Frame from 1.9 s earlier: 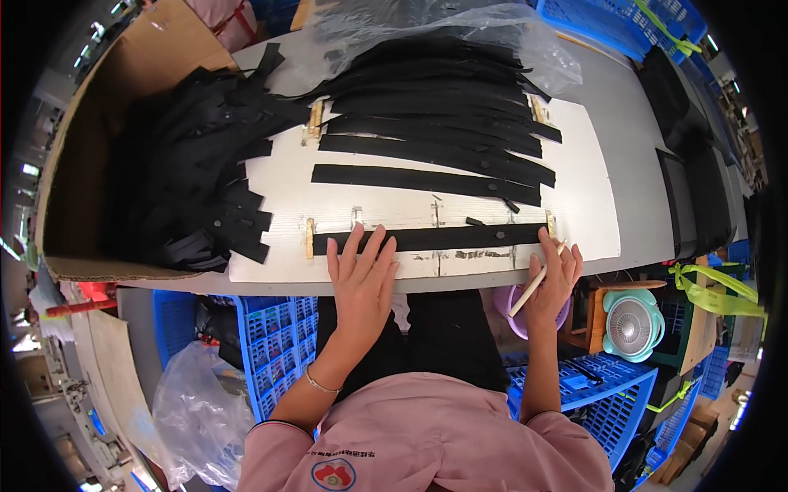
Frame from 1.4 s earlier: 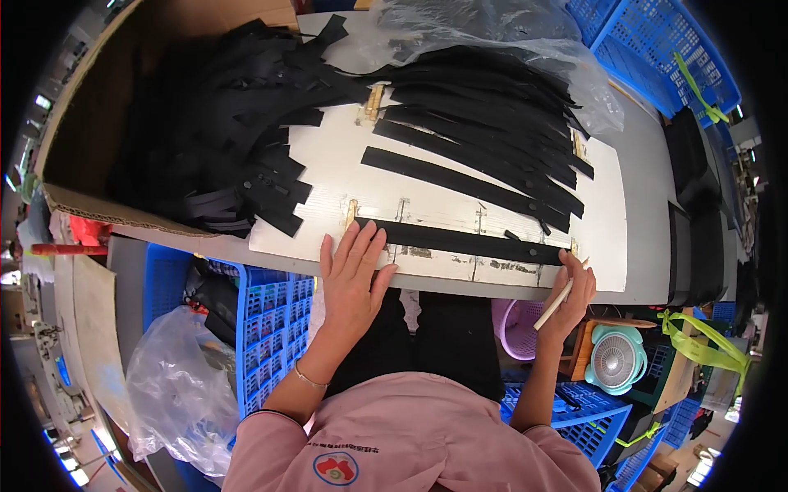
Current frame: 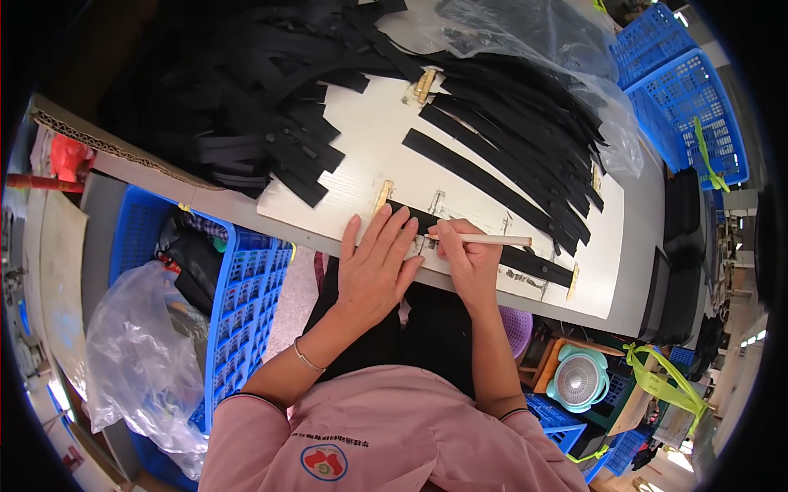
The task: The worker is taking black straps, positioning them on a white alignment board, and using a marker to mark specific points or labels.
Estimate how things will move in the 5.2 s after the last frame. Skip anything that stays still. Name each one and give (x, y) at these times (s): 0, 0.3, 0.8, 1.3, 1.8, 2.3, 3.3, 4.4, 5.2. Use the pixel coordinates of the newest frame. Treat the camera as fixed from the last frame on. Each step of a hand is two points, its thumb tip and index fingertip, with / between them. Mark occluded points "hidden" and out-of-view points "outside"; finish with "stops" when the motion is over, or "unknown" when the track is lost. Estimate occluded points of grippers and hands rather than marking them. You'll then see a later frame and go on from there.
white marking pencil: (480, 239) (482, 244) (539, 259) (536, 262) (525, 255) (581, 275) (567, 271) (627, 414) (525, 264)
black zipper strap: hidden (484, 246) (479, 246) (479, 247) (479, 247) (474, 244) (480, 243) (488, 205) (491, 206)
black zipper strap: (496, 188) (496, 188) (496, 188) (496, 188) (496, 188) (496, 188) (496, 188) (544, 191) (564, 184)
right hand: (440, 226)/(432, 233) (441, 231)/(431, 239) (517, 237)/(503, 241) (514, 238)/(501, 242) (502, 247)/(494, 255) (565, 257)/(548, 264) (553, 256)/(541, 263) (630, 441)/(643, 414) (504, 253)/(538, 219)

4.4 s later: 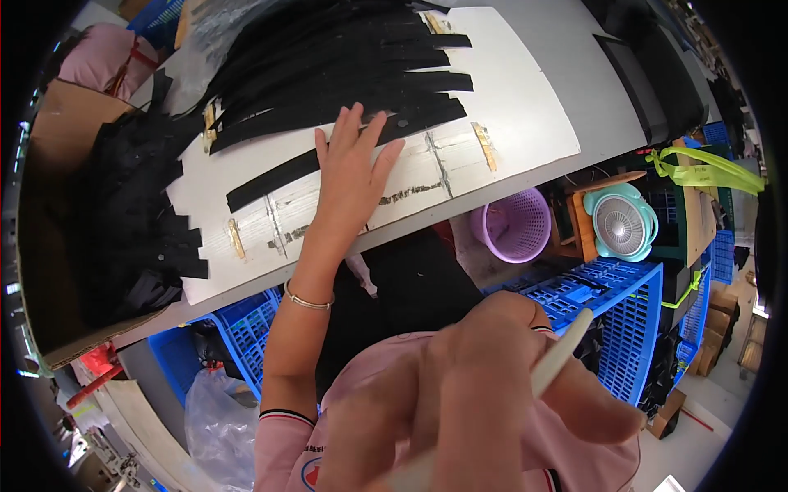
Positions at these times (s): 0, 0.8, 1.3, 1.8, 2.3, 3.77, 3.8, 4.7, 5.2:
white marking pencil: (523, 394) (405, 179) (425, 130) (340, 224) (371, 264) (483, 202) (483, 202) (340, 184) (331, 190)
black zipper strap: (348, 150) (337, 154) (345, 112) stops
black zipper strap: hidden hidden (175, 252) (164, 243) (248, 263) (365, 189) (363, 189) (348, 193) (345, 195)
black zipper strap: hidden hidden (178, 222) (162, 223) (158, 228) stops
black zipper strap: (340, 107) (256, 125) (256, 125) hidden hidden hidden hidden hidden hidden
black zipper strap: hidden hidden (196, 210) (178, 200) (186, 193) stops
left hand: (398, 150)/(378, 117) (224, 206)/(190, 200) (221, 243)/(204, 215) (211, 228)/(200, 199) (313, 218)/(311, 196) (341, 248)/(313, 216) (337, 249)/(305, 218) (333, 249)/(283, 220) (332, 249)/(282, 220)
right hand: (611, 409)/(467, 446) (378, 185)/(379, 128) (405, 128)/(410, 84) (325, 226)/(306, 195) (347, 245)/(338, 222) (460, 191)/(464, 153) (460, 191)/(464, 154) (299, 195)/(299, 196) (292, 203)/(297, 198)

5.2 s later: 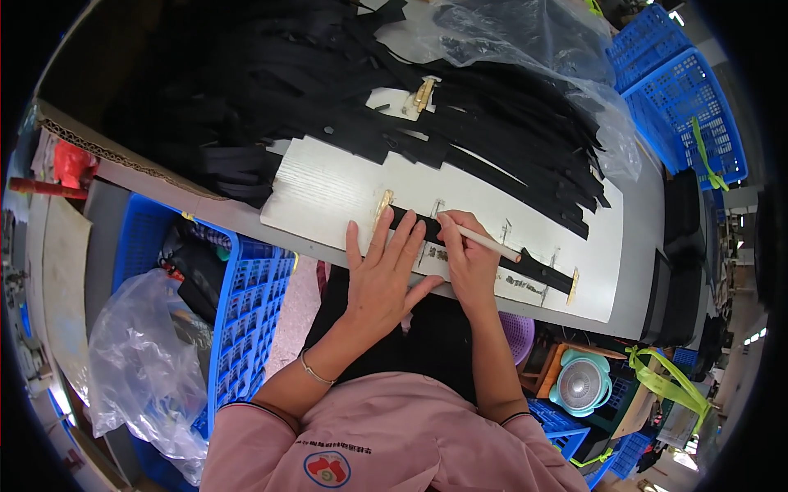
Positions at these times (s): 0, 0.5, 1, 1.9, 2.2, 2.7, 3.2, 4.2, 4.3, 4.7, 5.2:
white marking pencil: (479, 239) (477, 241) (540, 264) (533, 264) (531, 263) (580, 278) (568, 275) (585, 292) (584, 291) (583, 286) (581, 285)
black zipper strap: (486, 251) (484, 249) (482, 249) (479, 250) (480, 251) (480, 248) (477, 250) (491, 204) (492, 198) (502, 199) (502, 199)
black zipper strap: (295, 121) (295, 121) (295, 121) (295, 121) (295, 121) (295, 121) (295, 121) (295, 121) (295, 121) (286, 118) (305, 134)
left hand: (435, 279)/(418, 226) (433, 279)/(418, 225) (428, 278)/(415, 225) (475, 296)/(478, 254) (473, 294)/(477, 255) (482, 293)/(488, 257) (530, 277)/(534, 269) (528, 249)/(535, 215) (528, 237)/(530, 208) (340, 140)/(348, 112) (358, 148)/(358, 147)
right hand: (442, 221)/(440, 218) (439, 231)/(434, 236) (517, 245)/(511, 249) (506, 250)/(501, 257) (504, 255)/(498, 263) (563, 262)/(552, 269) (552, 261)/(543, 267) (567, 273)/(557, 279) (569, 272)/(558, 277) (568, 266)/(557, 271) (564, 265)/(554, 271)

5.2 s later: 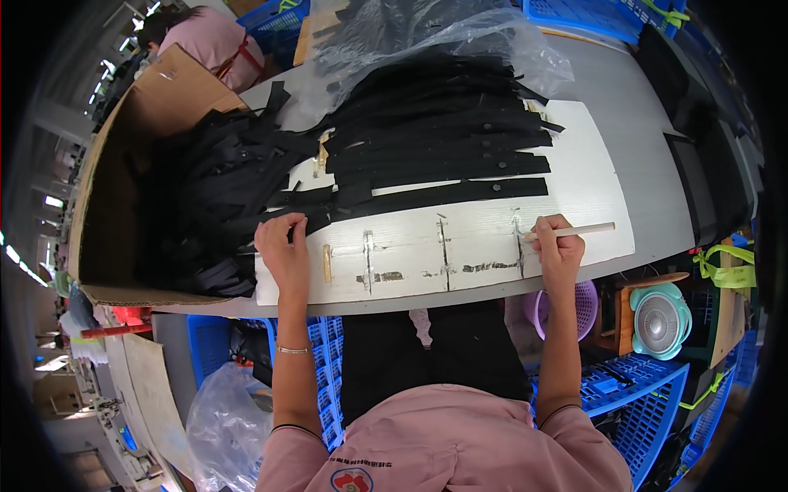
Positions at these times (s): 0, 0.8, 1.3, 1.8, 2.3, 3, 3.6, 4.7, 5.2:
white marking pencil: (570, 231) (525, 291) (560, 287) (552, 289) (425, 248) (420, 253) (486, 246) (493, 241) (521, 249)
black zipper strap: (246, 240) (424, 249) (435, 254) (415, 260) (402, 263) (396, 265) (412, 259) (423, 258) (433, 255)
left hand: (302, 222)/(300, 221) (442, 245)/(444, 235) (394, 289)/(385, 261) (389, 293)/(369, 263) (394, 291)/(371, 263) (394, 291)/(372, 264) (391, 291)/(370, 265) (449, 289)/(440, 259) (444, 288)/(438, 260)
right hand: (539, 221)/(533, 232) (509, 272)/(519, 244) (550, 260)/(553, 240) (546, 256)/(543, 231) (389, 248)/(391, 248) (388, 259)/(391, 263) (449, 241)/(446, 245) (462, 239)/(462, 251) (486, 240)/(478, 250)

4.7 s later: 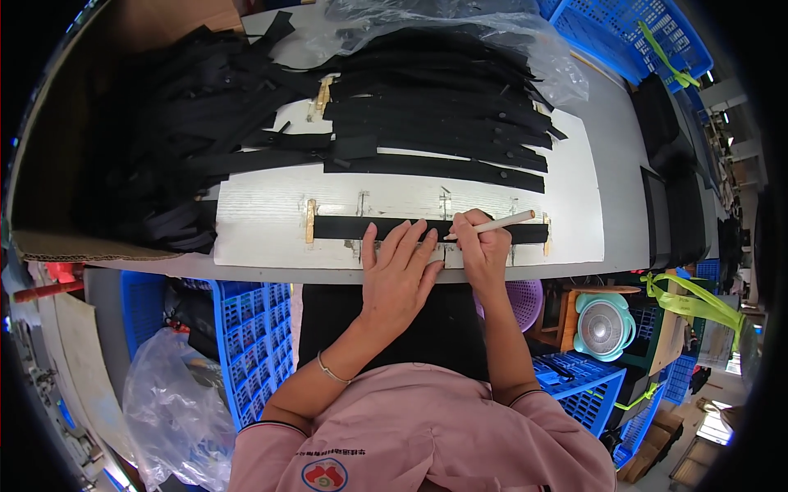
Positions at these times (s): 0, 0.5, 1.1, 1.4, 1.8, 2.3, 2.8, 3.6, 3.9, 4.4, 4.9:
white marking pencil: (490, 225) (518, 238) (549, 231) (546, 231) (546, 235) (543, 228) (522, 241) (506, 271) (498, 284) (515, 285) (516, 281)
black zipper strap: (432, 230) (434, 230) (432, 232) (431, 232) (432, 232) (435, 226) (427, 222) (382, 251) (397, 259) (422, 259) (426, 230)
black zipper strap: (288, 156) (288, 156) (288, 156) (288, 156) (288, 156) (288, 156) (252, 159) hidden hidden hidden hidden
left hand: (435, 266)/(433, 234) (429, 265)/(430, 234) (473, 259)/(478, 235) (499, 243)/(504, 232) (495, 243)/(500, 233) (497, 240)/(502, 225) (353, 152)/(350, 135) (483, 230)/(482, 223) (485, 250)/(496, 226) (388, 306)/(383, 267) (376, 267)/(368, 226)
right hand: (459, 217)/(454, 229) (486, 223)/(475, 232) (521, 218)/(516, 228) (518, 219)/(514, 225) (517, 223)/(512, 229) (517, 226)/(512, 232) (491, 223)/(506, 215) (498, 240)/(505, 231) (490, 260)/(499, 247) (508, 264)/(522, 249) (507, 261)/(522, 247)

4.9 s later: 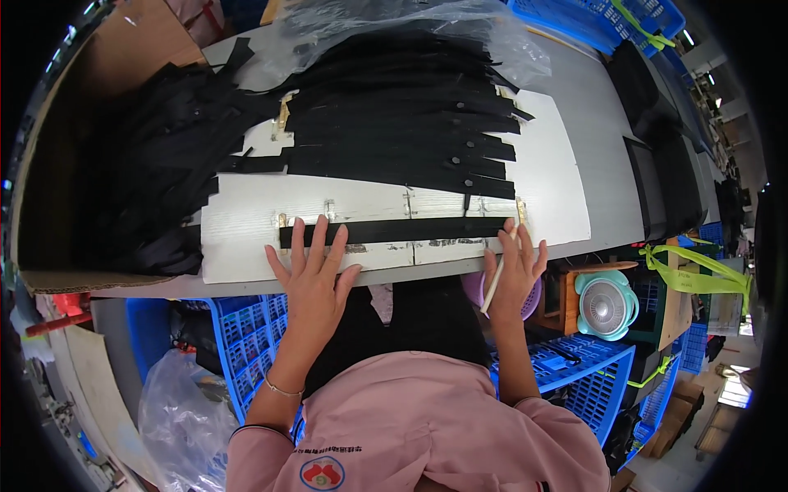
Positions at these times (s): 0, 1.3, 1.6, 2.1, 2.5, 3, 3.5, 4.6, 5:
white marking pencil: (499, 271) (388, 221) (385, 222) (383, 228) (467, 217) (462, 217) (453, 220) (517, 220) (511, 222)
left hand: (354, 271)/(340, 233) (354, 275)/(320, 233) unknown
right hand: (488, 251)/(501, 235) (351, 221)/(351, 223) (347, 224)/(349, 224) (347, 233)/(349, 238) (435, 208)/(425, 218) (428, 211)/(425, 218) (422, 217)/(422, 228) (490, 212)/(486, 218) (488, 211)/(486, 215)

